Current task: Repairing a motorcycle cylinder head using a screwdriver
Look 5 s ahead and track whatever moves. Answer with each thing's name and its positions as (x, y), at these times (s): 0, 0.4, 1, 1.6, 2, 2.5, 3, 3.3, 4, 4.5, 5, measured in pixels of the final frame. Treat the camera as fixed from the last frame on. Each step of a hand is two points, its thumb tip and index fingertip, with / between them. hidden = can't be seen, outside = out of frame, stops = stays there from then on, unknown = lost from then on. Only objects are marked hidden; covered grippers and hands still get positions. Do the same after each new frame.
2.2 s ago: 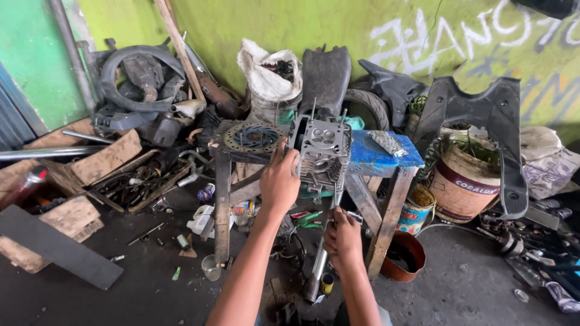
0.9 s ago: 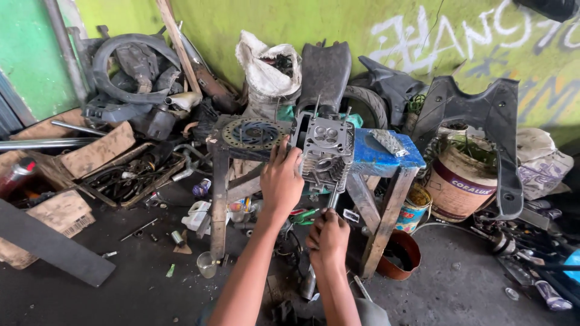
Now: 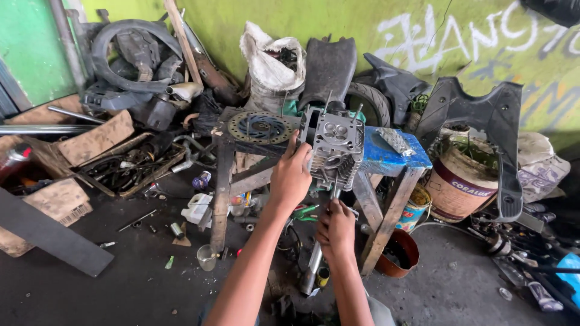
thin metal screwdriver: (330, 197) (329, 196) (336, 194) (342, 192) (347, 192) (339, 195) (345, 190) (344, 184) (344, 191) (345, 190) (351, 199)
right hand: (337, 200)/(328, 207) (332, 198)/(323, 207) (346, 201)/(340, 209) (346, 199)/(344, 199) (350, 197)/(344, 202) (341, 199)/(336, 210) (343, 194)/(340, 200) (345, 197)/(345, 201) (355, 204)/(350, 198) (352, 204)/(350, 192) (352, 214)/(352, 204)

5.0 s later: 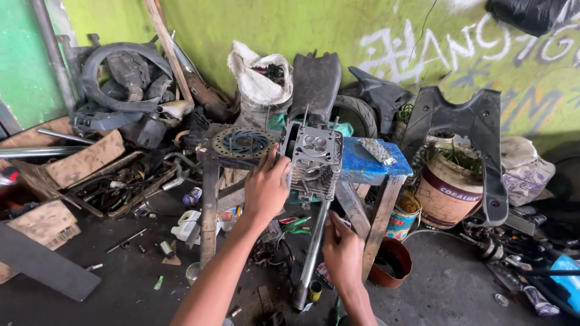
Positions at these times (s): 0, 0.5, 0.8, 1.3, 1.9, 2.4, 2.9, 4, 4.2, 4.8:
thin metal screwdriver: (329, 210) (329, 209) (321, 204) (329, 195) (329, 195) (329, 200) (327, 208) (320, 203) (318, 202) (315, 210)
left hand: (280, 169)/(283, 168) (281, 168)/(284, 167) (281, 168)/(283, 168) (289, 160)/(290, 160) (284, 163)/(288, 162) (285, 164)/(288, 163) (282, 173)/(285, 168) stops
right hand: (329, 225)/(331, 215) (334, 224)/(334, 212) (326, 224)/(327, 206) (331, 214)/(330, 203) (336, 214)/(332, 203) (338, 222)/(332, 209) (336, 222)/(333, 210) (330, 219)/(326, 207) (326, 219)/(322, 207) (319, 226)/(319, 214)

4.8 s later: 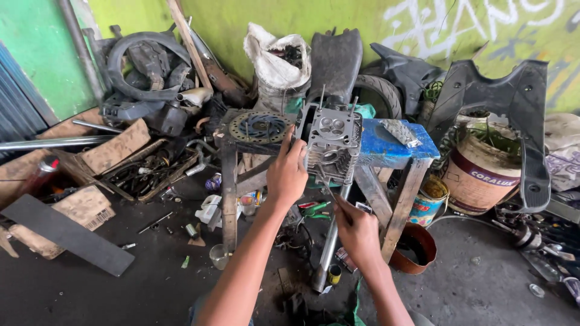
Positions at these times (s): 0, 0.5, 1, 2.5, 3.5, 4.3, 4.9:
thin metal screwdriver: (333, 195) (345, 199) (358, 193) (350, 186) (358, 185) (359, 187) (362, 193)
right hand: (337, 210)/(337, 199) (345, 214)/(345, 200) (358, 203)/(355, 193) (355, 200)/(358, 197) (356, 197)/(357, 200) (368, 201)/(368, 200) (373, 209)/(369, 197)

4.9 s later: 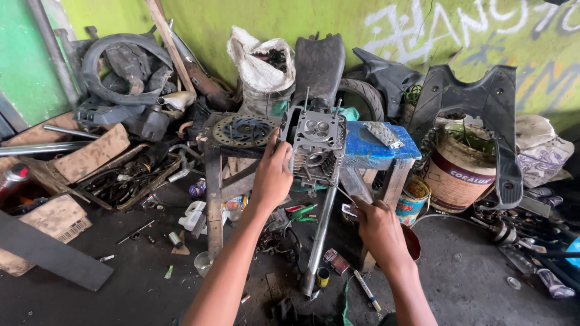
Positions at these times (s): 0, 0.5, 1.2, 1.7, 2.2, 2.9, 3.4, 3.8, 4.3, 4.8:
thin metal screwdriver: (347, 195) (340, 189) (327, 195) (320, 198) (326, 200) (317, 200) (324, 202) (334, 197) (320, 194) (328, 193)
right hand: (359, 211)/(354, 198) (341, 206)/(340, 198) (324, 211)/(327, 198) (323, 221)/(326, 207) (332, 221)/(331, 209) (316, 213)/(314, 206) (326, 210)/(326, 203) (330, 212)/(330, 205) (319, 216)/(323, 197) (328, 213)/(335, 197)

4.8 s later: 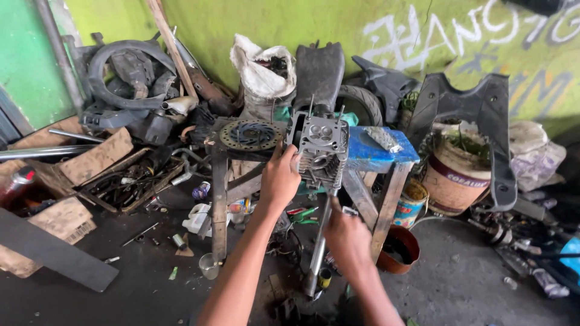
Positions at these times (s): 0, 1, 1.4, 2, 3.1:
thin metal screwdriver: (331, 194) (333, 190) (335, 189) (339, 202) (343, 206)
right hand: (331, 212)/(337, 197) (338, 216)/(336, 196) (342, 208)/(335, 192) (349, 218)/(345, 206) (347, 228)/(347, 212)

